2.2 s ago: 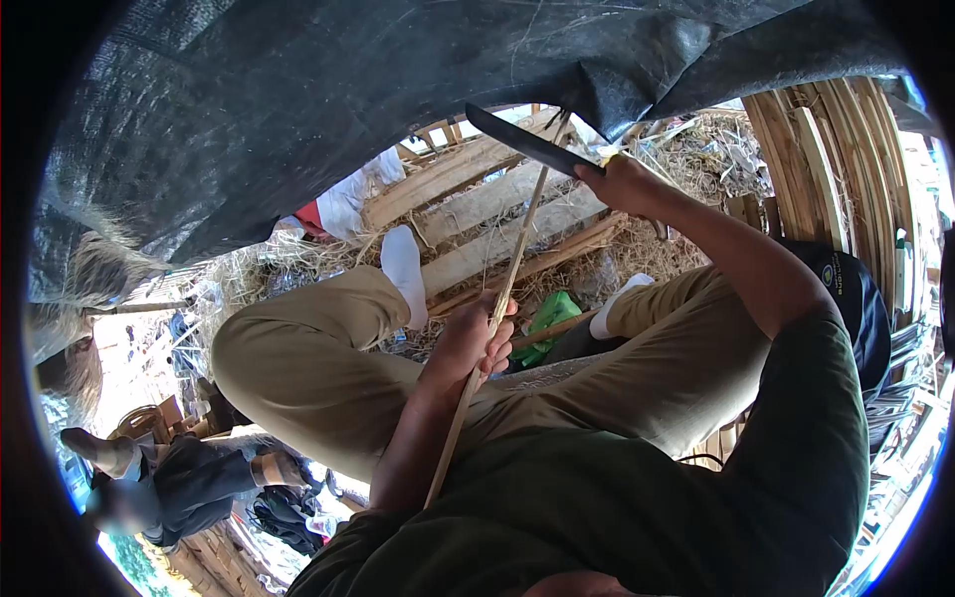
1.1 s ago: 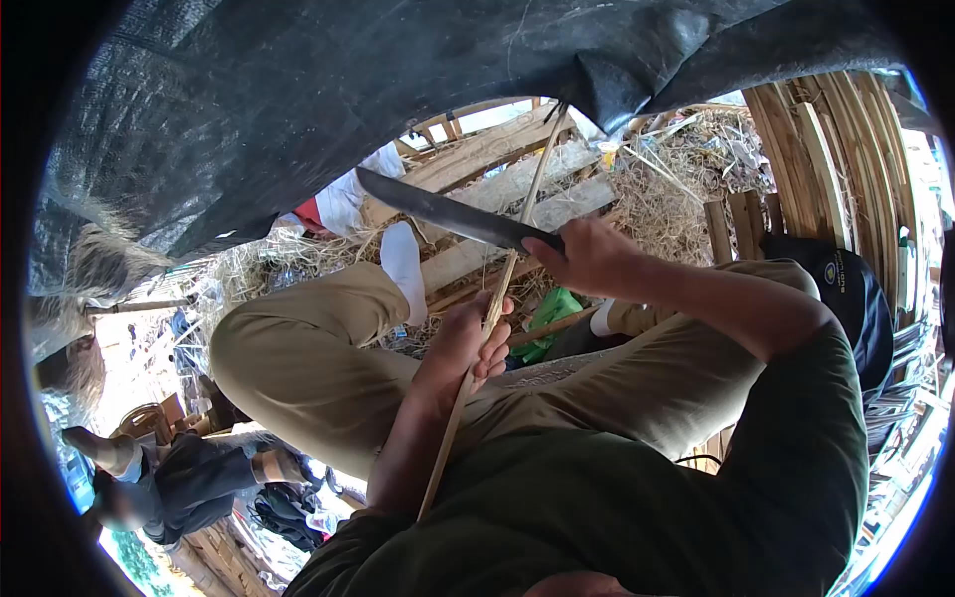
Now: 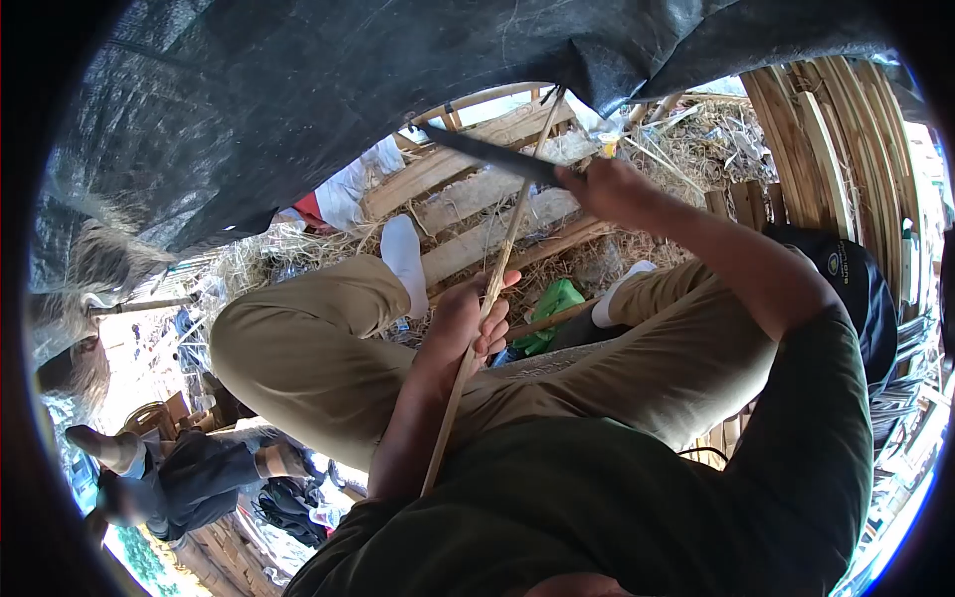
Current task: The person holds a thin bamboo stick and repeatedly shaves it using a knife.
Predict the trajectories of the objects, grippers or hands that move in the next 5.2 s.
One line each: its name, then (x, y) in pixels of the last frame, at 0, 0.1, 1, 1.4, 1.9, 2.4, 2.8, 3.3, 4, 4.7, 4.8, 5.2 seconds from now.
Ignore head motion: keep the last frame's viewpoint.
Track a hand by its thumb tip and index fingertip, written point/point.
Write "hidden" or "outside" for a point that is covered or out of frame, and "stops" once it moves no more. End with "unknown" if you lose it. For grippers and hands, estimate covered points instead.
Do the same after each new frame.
long knife: (525, 166) (532, 171) (517, 205) (483, 258) (494, 259) (504, 179) (558, 149) (511, 179) (505, 188) (486, 227) (515, 172) (485, 231)
left hand: (493, 281)/(514, 279) (490, 282)/(512, 278) (489, 277)/(511, 276) (493, 282)/(503, 301) (497, 285)/(506, 302) (508, 285)/(525, 276) (495, 278)/(510, 305) (472, 284)/(488, 312) (474, 289)/(496, 317) (477, 293)/(501, 310) (476, 284)/(501, 300) (479, 278)/(505, 293)
right hand: (574, 194)/(562, 173) (566, 208)/(561, 186) (558, 239)/(545, 214) (504, 281)/(562, 295) (521, 259)/(582, 315) (539, 204)/(586, 210) (578, 178)/(609, 180) (545, 193)/(587, 198) (538, 200)/(582, 217) (528, 231)/(565, 235) (549, 193)/(579, 201) (512, 257)/(565, 270)

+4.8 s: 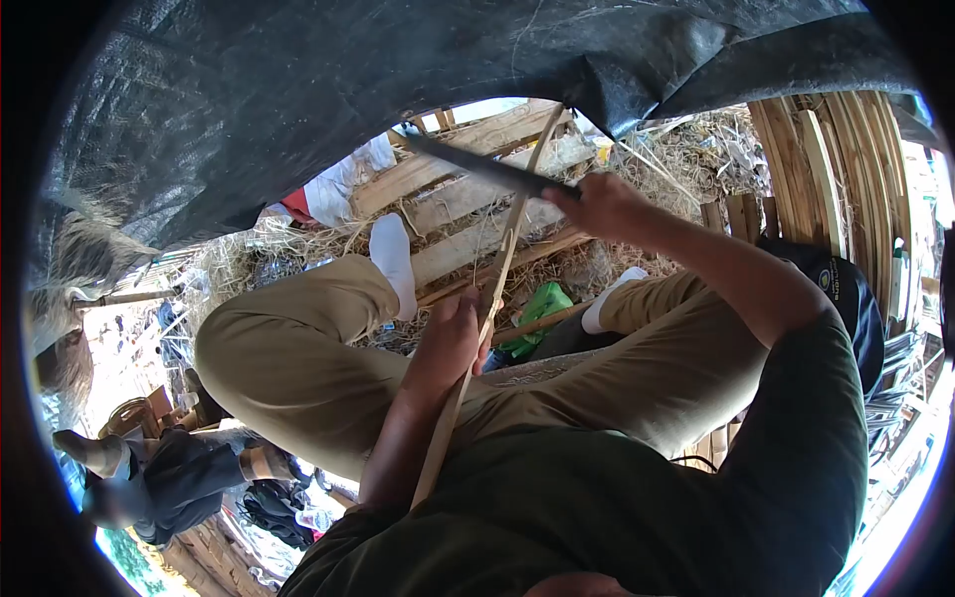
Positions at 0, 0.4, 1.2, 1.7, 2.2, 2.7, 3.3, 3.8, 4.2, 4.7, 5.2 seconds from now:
thin bamboo stick: (494, 301) (496, 298) (499, 310) (493, 335) (484, 328) (485, 327) (487, 330) (491, 330) (486, 326) (484, 349) (488, 344)
long knife: (515, 178) (485, 240) (522, 197) (463, 302) (493, 323) (492, 323) (493, 329) (496, 326) (494, 323) (497, 337) (520, 233)
dark jacket with logo: (849, 303) (849, 303) (849, 303) (849, 303) (830, 379) (837, 374) (845, 400) (845, 400) (828, 345) (854, 323) (854, 323)
smartphone: hidden hidden hidden hidden hidden (759, 355) (754, 328) (825, 348) hidden hidden hidden
left hand: (473, 295)/(498, 311) (476, 288)/(501, 304) (495, 283)/(512, 298) (504, 275)/(515, 304) (498, 295)/(502, 306) (496, 293)/(504, 305) (497, 302)/(504, 313) (502, 298)/(510, 311) (501, 295)/(506, 307) (503, 307)/(503, 327) (505, 305)/(504, 331)
right hand: (550, 202)/(577, 210) (512, 268)/(564, 282) (558, 241)/(606, 273) (518, 372)/(527, 364) (803, 298)/(815, 310) (863, 430)/(860, 430) (739, 332)/(768, 328) (808, 352)/(824, 356) (849, 305)/(857, 313) (528, 383)/(547, 355) (601, 252)/(591, 225)

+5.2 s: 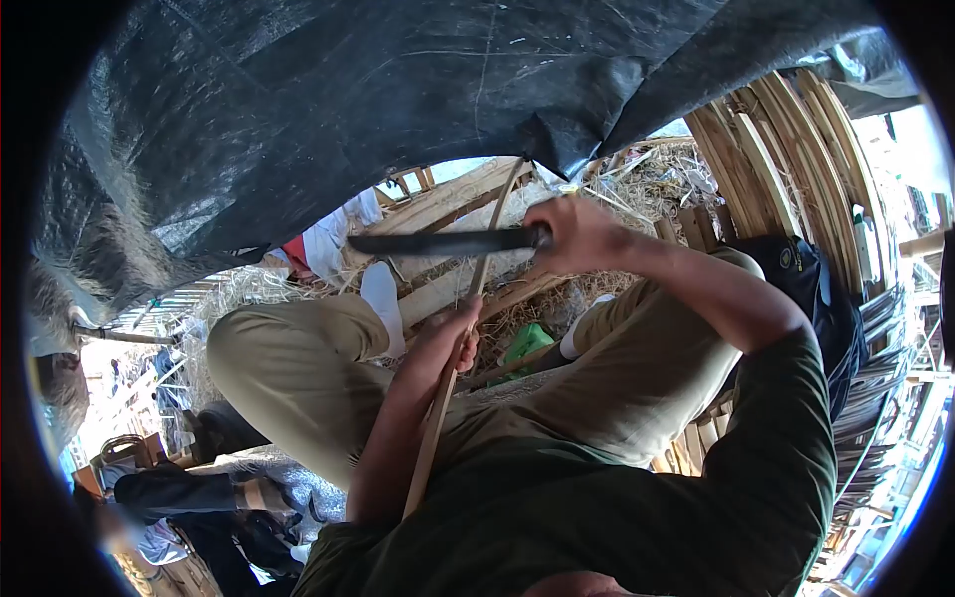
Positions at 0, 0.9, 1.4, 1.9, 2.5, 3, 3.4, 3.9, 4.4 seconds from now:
thin bamboo stick: (461, 336) (462, 317) (462, 317) (463, 317) (465, 312) stops
long knife: (480, 242) (487, 209) (494, 191) (463, 237) (472, 217) (483, 198) (466, 234) (468, 224) (460, 236)
left hand: (472, 299)/(475, 327) (452, 298)/(469, 325) (450, 302)/(471, 320) (446, 303)/(470, 324) (461, 305)/(471, 319) (459, 304)/(469, 321) (455, 310)/(473, 324) (461, 303)/(471, 315) (462, 303)/(471, 312)
right hand: (546, 249)/(537, 230) (526, 214)/(536, 202) (518, 200)/(540, 207) (489, 244)/(511, 251) (501, 220)/(527, 233) (506, 205)/(529, 213) (492, 238)/(517, 254) (492, 229)/(519, 247) (490, 237)/(516, 254)

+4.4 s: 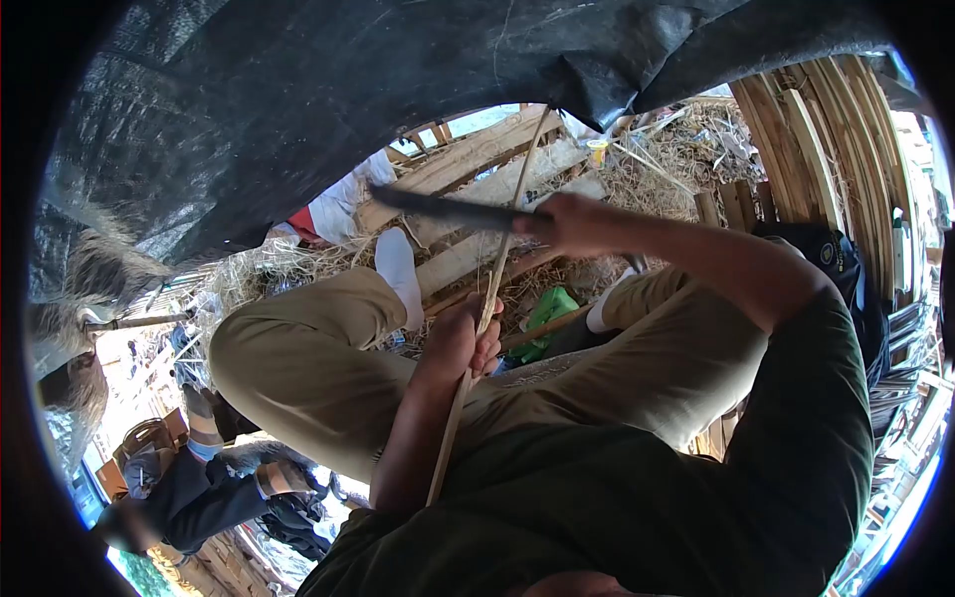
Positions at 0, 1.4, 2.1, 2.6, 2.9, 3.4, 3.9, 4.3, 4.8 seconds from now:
long knife: (485, 216) (461, 271) (529, 151) (528, 147) (481, 203) (483, 203) (473, 219) stops
right hand: (520, 220)/(549, 237) (499, 281)/(520, 283) (547, 162)/(574, 187) (547, 158)/(572, 189) (519, 211)/(548, 230) (518, 210)/(551, 221) (510, 228)/(540, 238) (513, 233)/(540, 238) (512, 233)/(543, 251)

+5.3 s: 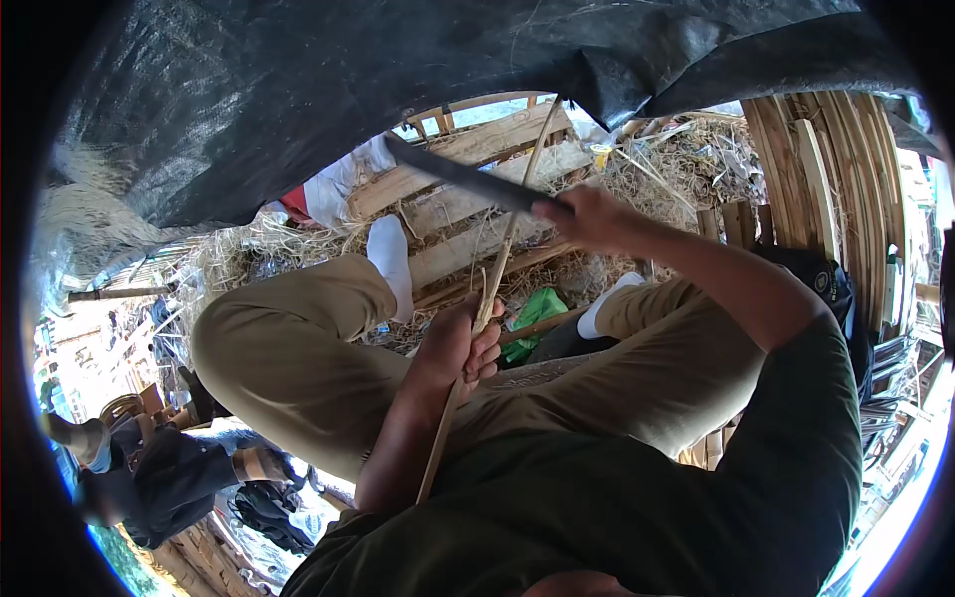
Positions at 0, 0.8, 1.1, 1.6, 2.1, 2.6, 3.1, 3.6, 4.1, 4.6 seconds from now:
long knife: (504, 193) (482, 237) (509, 199) (486, 235) (491, 224) (497, 211) (491, 208) (486, 212) (501, 196) (510, 189)
left hand: (489, 302)/(499, 313) (488, 305)/(499, 322) (487, 301)/(499, 316) (487, 305)/(501, 312) (484, 301)/(505, 297) (477, 298)/(488, 318) (482, 302)/(505, 294) (473, 301)/(500, 297) (482, 302)/(505, 289) (479, 300)/(502, 298)
right hand: (539, 204)/(567, 228) (516, 250)/(547, 263) (534, 224)/(557, 249) (523, 245)/(551, 273) (530, 230)/(556, 257) (531, 223)/(555, 248) (528, 222)/(550, 244) (522, 228)/(541, 247) (534, 205)/(558, 232) (545, 198)/(566, 225)

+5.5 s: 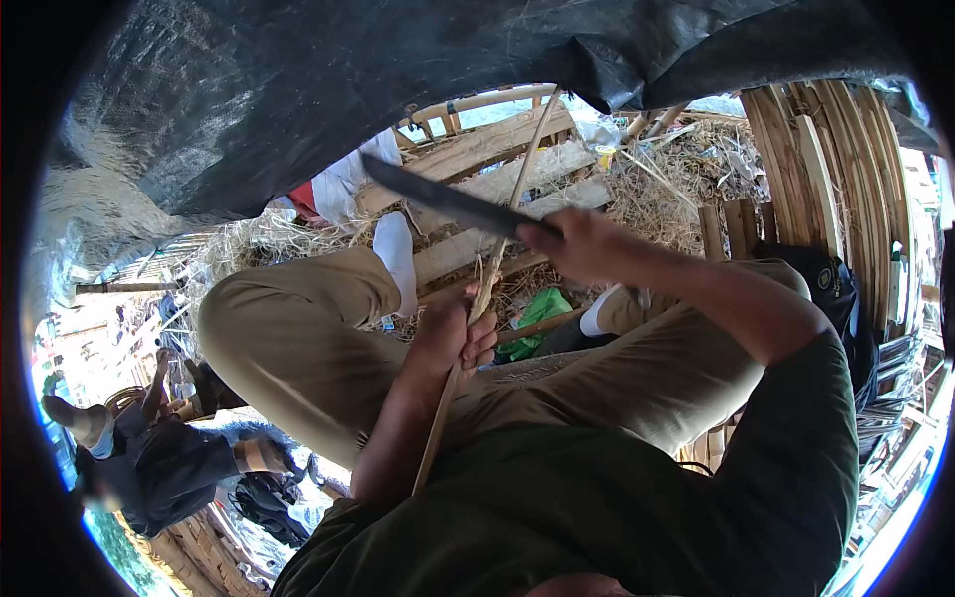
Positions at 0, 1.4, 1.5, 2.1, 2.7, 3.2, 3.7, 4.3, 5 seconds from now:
long knife: (486, 216) (470, 255) (476, 243) (479, 256) (483, 263) (485, 229) (484, 250) (461, 307) (506, 163)
left hand: (474, 285)/(485, 303) (476, 285)/(494, 298) (478, 282)/(495, 296) (481, 289)/(502, 296) (482, 282)/(499, 300) (478, 282)/(492, 300) (479, 285)/(494, 301) (480, 285)/(497, 299) (481, 295)/(500, 290)
right hand: (526, 228)/(552, 253) (502, 274)/(550, 304) (501, 264)/(544, 291) (502, 270)/(553, 302) (516, 268)/(558, 309) (510, 259)/(546, 289) (498, 290)/(531, 302) (503, 303)/(552, 350) (518, 186)/(550, 205)

